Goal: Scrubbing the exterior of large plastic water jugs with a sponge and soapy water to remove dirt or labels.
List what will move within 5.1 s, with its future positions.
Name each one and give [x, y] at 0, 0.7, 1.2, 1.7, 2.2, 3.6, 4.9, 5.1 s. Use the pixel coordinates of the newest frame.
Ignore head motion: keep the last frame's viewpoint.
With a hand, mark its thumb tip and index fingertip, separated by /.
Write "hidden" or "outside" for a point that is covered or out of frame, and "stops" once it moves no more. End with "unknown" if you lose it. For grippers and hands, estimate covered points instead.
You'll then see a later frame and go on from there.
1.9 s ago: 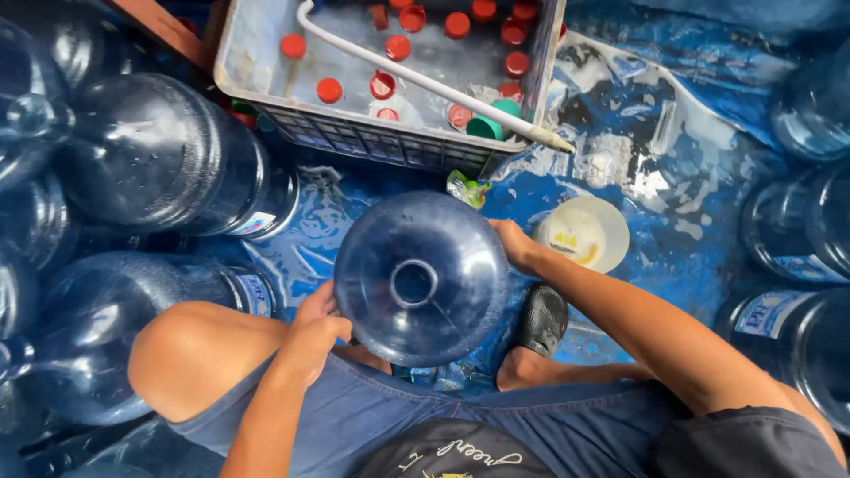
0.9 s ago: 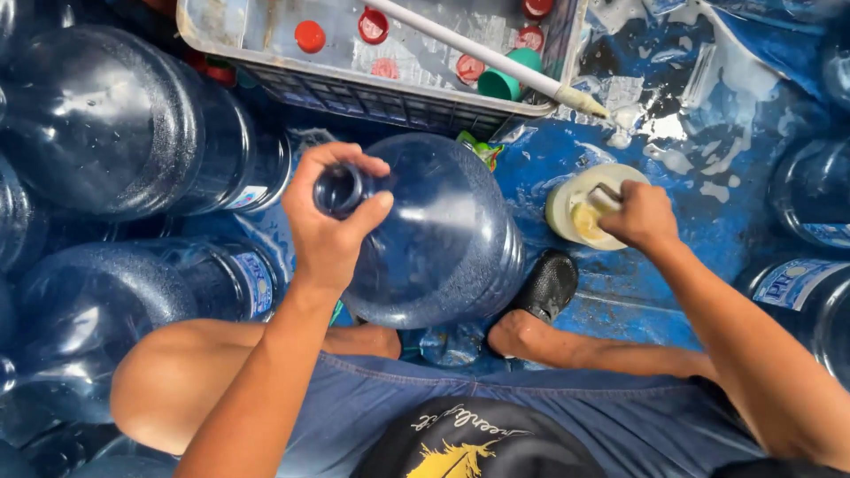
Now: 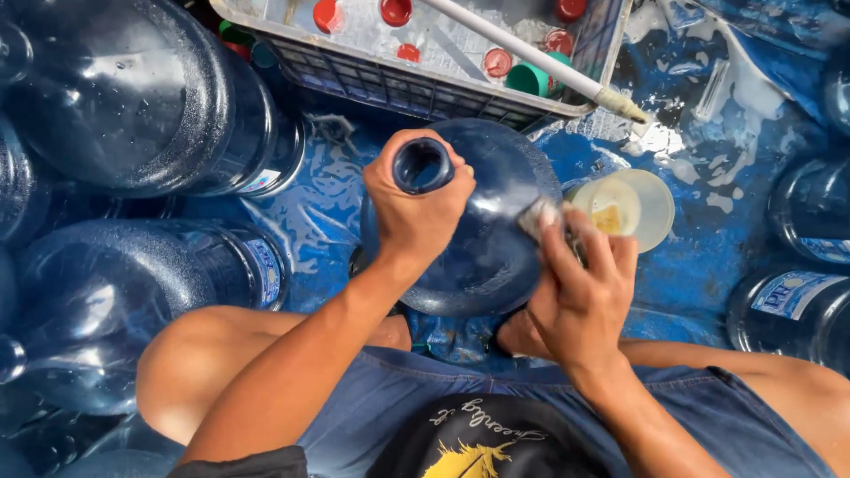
large blue plastic water jug: [461, 218] [462, 219] [454, 221] [453, 216] [444, 217] [441, 234] [455, 238] [453, 233]
small dark scrubbing sponge: [546, 223] [529, 218] [483, 266] [491, 289] [539, 222] [509, 250] [492, 216] [523, 208]
left hand: [469, 164]/[450, 151] [466, 170]/[447, 158] [437, 175]/[424, 164] [412, 160]/[401, 148] [413, 161]/[403, 149] [441, 183]/[431, 166] [455, 194]/[451, 176] [442, 182]/[435, 172]
right hand: [556, 250]/[540, 221] [542, 262]/[525, 222] [498, 303]/[474, 278] [499, 307]/[489, 301] [540, 245]/[541, 225] [549, 281]/[509, 250] [517, 265]/[481, 217] [549, 232]/[512, 207]

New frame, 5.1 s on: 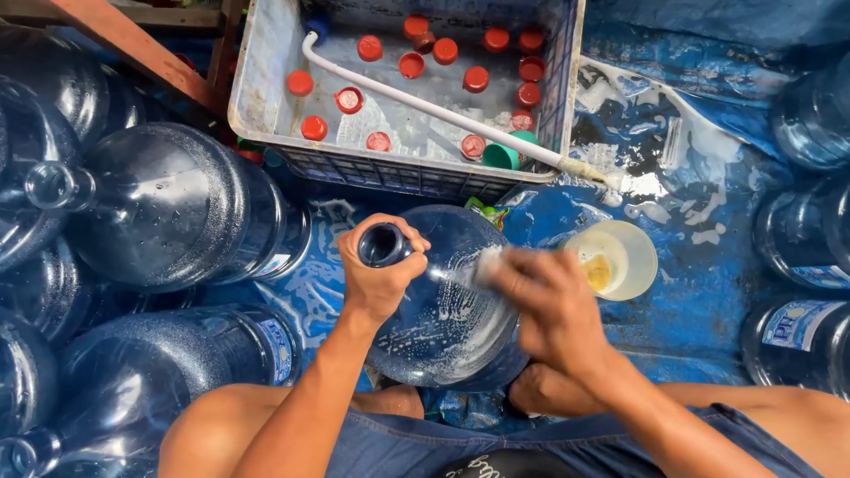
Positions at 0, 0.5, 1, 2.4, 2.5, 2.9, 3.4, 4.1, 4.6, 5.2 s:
large blue plastic water jug: [438, 295] [441, 288] [433, 287] [444, 302] [439, 307] [436, 301] [450, 305] [469, 326] [458, 291] [434, 285]
small dark scrubbing sponge: [493, 268] [505, 298] [499, 335] [456, 304] [482, 265] [489, 283] [473, 368] [582, 255] [527, 277] [521, 279]
left hand: [424, 252]/[417, 244] [411, 243]/[401, 230] [405, 238]/[394, 227] [439, 256]/[436, 247] [439, 257]/[435, 247] [423, 258]/[420, 246] [421, 262]/[416, 253] [435, 279]/[417, 277] [427, 238]/[403, 224] [405, 233]/[393, 225]
right hand: [525, 286]/[486, 267] [512, 326]/[511, 302] [510, 346]/[506, 332] [494, 340]/[450, 309] [514, 295]/[478, 263] [527, 319]/[487, 289] [498, 396]/[470, 379] [578, 262]/[576, 256] [541, 310]/[543, 279] [529, 303]/[527, 280]

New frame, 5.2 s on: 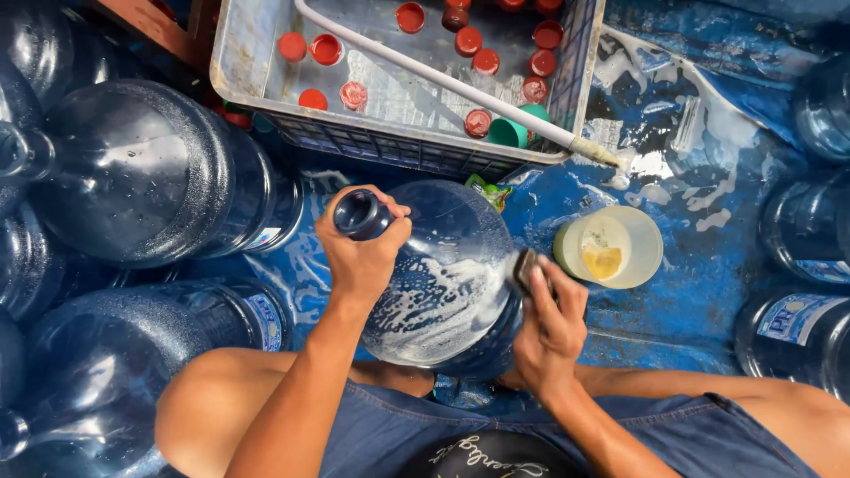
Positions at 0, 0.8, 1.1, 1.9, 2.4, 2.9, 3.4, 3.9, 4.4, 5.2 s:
large blue plastic water jug: [436, 275] [434, 282] [441, 286] [442, 296] [443, 290] [443, 284] [446, 287] [443, 299] stops
small dark scrubbing sponge: [529, 271] [507, 257] [517, 252] [485, 287] [470, 306] [528, 288] [518, 252] [486, 336] [520, 251] [535, 265]
left hand: [406, 216]/[393, 208] [421, 224]/[413, 212] [429, 235]/[420, 224] [454, 246]/[442, 232] [462, 225]/[434, 223] [423, 225]/[410, 216] [421, 227]/[410, 218] [423, 247]/[409, 230] [447, 257]/[429, 239] [437, 253]/[416, 235]
right hand: [535, 296]/[535, 272] [534, 291]/[512, 260] [547, 281]/[522, 246] [481, 367]/[485, 285] [497, 344]/[460, 305] [542, 320]/[525, 297] [531, 285]/[534, 253] [518, 367]/[493, 339] [563, 282]/[526, 249] [542, 293]/[542, 267]

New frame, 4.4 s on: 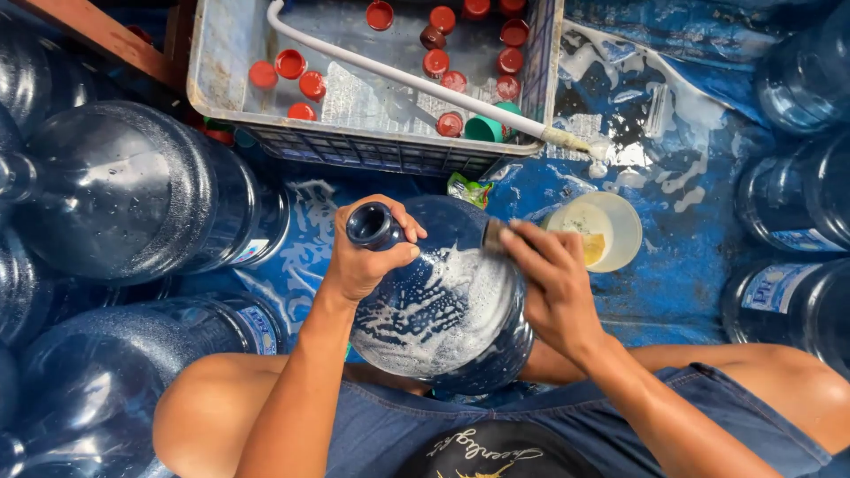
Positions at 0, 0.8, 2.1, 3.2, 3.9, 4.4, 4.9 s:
large blue plastic water jug: [436, 292] [431, 288] [434, 271] [444, 276] [444, 274] [439, 273] [437, 269]
small dark scrubbing sponge: [497, 238] [512, 250] [593, 223] [466, 263] [496, 288] [516, 248] [478, 325]
left hand: [427, 250]/[407, 233] [416, 246]/[394, 230] [422, 227]/[399, 208] [463, 235]/[449, 179] [450, 220]/[408, 190] [415, 215]/[405, 210] [399, 203]/[386, 201]
right hand: [540, 265]/[501, 236] [521, 278]/[519, 251] [593, 231]/[593, 219] [464, 306]/[465, 252] [502, 351]/[499, 293] [535, 284]/[521, 254] [505, 339]/[488, 327]

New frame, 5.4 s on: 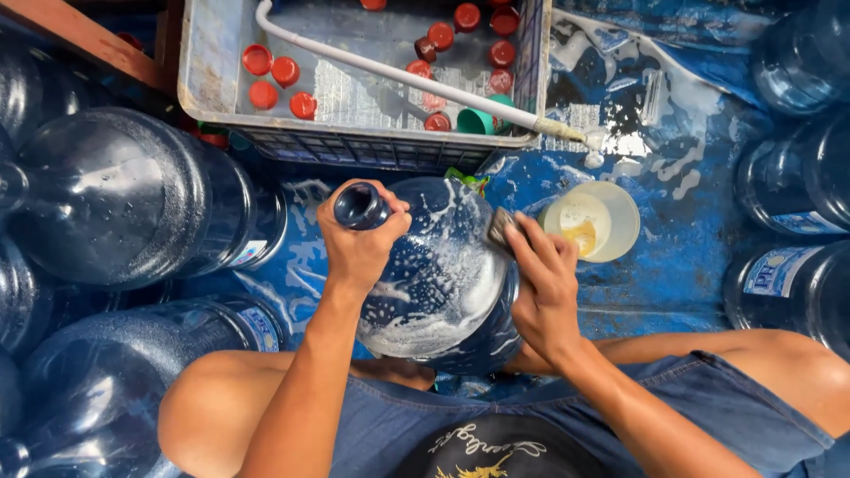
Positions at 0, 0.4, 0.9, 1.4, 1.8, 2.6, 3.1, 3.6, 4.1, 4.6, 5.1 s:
small dark scrubbing sponge: [503, 230] [479, 218] [451, 278] [505, 224] [506, 247] [477, 310] [488, 220] [446, 287] [471, 206] [506, 293] [518, 258]
left hand: [408, 215]/[395, 205] [418, 217]/[408, 210] [425, 223]/[415, 219] [416, 216]/[405, 212] [407, 218]/[394, 209] [404, 239]/[381, 227] [418, 243]/[399, 230] [427, 247]/[412, 234] [432, 249]/[416, 236] [415, 246]/[405, 235] [412, 241]/[400, 227]
right hand: [534, 261]/[507, 229] [526, 257]/[481, 220] [516, 314]/[452, 280] [519, 257]/[513, 222] [514, 282]/[515, 253] [499, 336]/[477, 316] [537, 246]/[493, 216] [498, 316]/[435, 287] [510, 230]/[460, 202] [524, 318]/[514, 296] [528, 285]/[528, 252]

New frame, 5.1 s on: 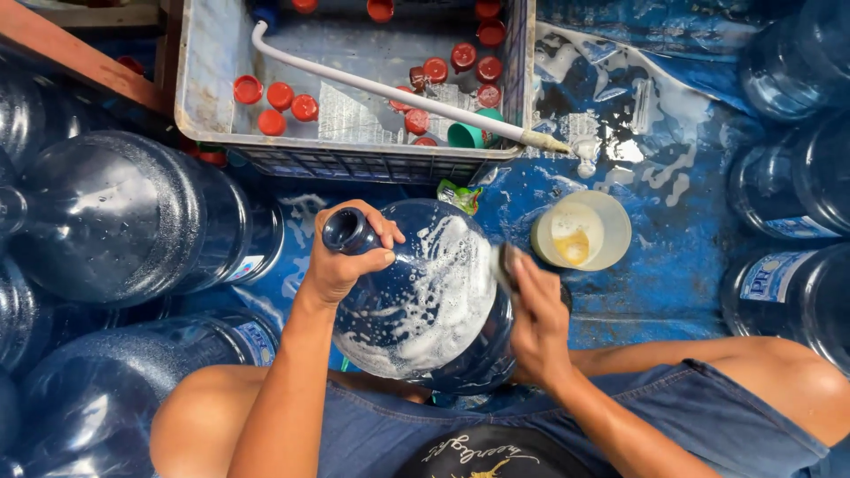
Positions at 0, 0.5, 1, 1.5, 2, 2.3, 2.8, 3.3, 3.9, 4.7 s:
large blue plastic water jug: [420, 292] [410, 295] [408, 298] [417, 299] [416, 276] [413, 269] [403, 274] [402, 274] [404, 275] [404, 281]
small dark scrubbing sponge: [506, 266] [479, 259] [407, 342] [497, 234] [576, 231] [565, 218] [468, 227] [432, 323] [487, 238] [446, 243]
left hand: [396, 252]/[385, 238] [397, 249]/[386, 238] [410, 260]/[398, 248] [408, 268]/[395, 253] [384, 256]/[370, 193] [374, 219]/[350, 208] [376, 220]/[358, 209] [373, 221]/[357, 206] [385, 220]/[370, 206] [395, 229]/[383, 218]
right hand: [516, 293]/[515, 260] [503, 293]/[486, 265] [475, 358]/[403, 338] [549, 273]/[492, 228] [578, 244]/[586, 242] [569, 233]/[559, 205] [492, 258]/[479, 230] [468, 352]/[434, 332] [502, 267]/[497, 238] [491, 321]/[446, 250]

